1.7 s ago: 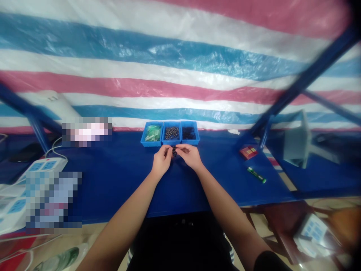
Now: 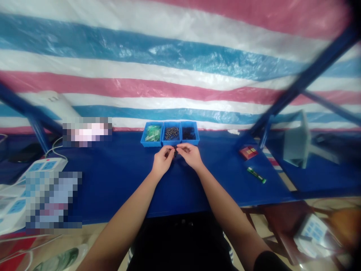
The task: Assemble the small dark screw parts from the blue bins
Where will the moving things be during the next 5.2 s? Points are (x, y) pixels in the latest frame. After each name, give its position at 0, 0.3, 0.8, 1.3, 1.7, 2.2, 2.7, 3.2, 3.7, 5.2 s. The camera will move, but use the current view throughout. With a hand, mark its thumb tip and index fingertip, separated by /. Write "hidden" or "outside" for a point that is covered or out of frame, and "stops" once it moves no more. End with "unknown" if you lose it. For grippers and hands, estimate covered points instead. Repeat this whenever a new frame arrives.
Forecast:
small dark screw part: (175, 149) (175, 150) (176, 150) (177, 150) (177, 149) (177, 148) (191, 138) hidden hidden hidden
right hand: (178, 150)/(178, 147) (178, 150)/(177, 147) (179, 150)/(178, 148) (178, 150)/(177, 150) (180, 148)/(178, 149) (179, 148)/(179, 148) (193, 141)/(192, 138) (179, 152)/(177, 151) (181, 149)/(179, 149) (177, 151)/(176, 148)

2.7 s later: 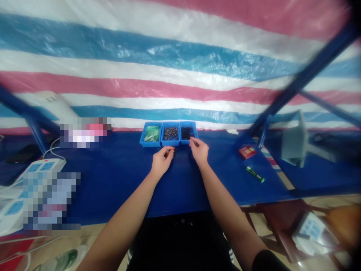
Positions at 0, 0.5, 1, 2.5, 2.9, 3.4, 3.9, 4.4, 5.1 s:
right hand: (192, 141)/(191, 138) (178, 152)/(176, 152) (180, 149)/(178, 149) (176, 151)/(175, 148) stops

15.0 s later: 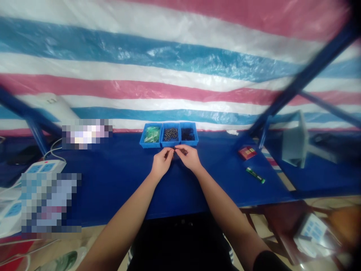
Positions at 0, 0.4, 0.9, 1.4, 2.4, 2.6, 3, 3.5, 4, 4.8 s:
small dark screw part: (174, 150) (174, 149) (175, 149) (174, 149) (187, 141) (189, 139) hidden hidden hidden hidden
right hand: (178, 150)/(176, 147) (177, 151)/(175, 148) (177, 151)/(175, 148) (177, 151)/(175, 148) (187, 142)/(188, 140) (190, 141)/(191, 139) (176, 155)/(175, 154) (176, 154)/(175, 155) (178, 150)/(176, 150) (177, 150)/(176, 148)

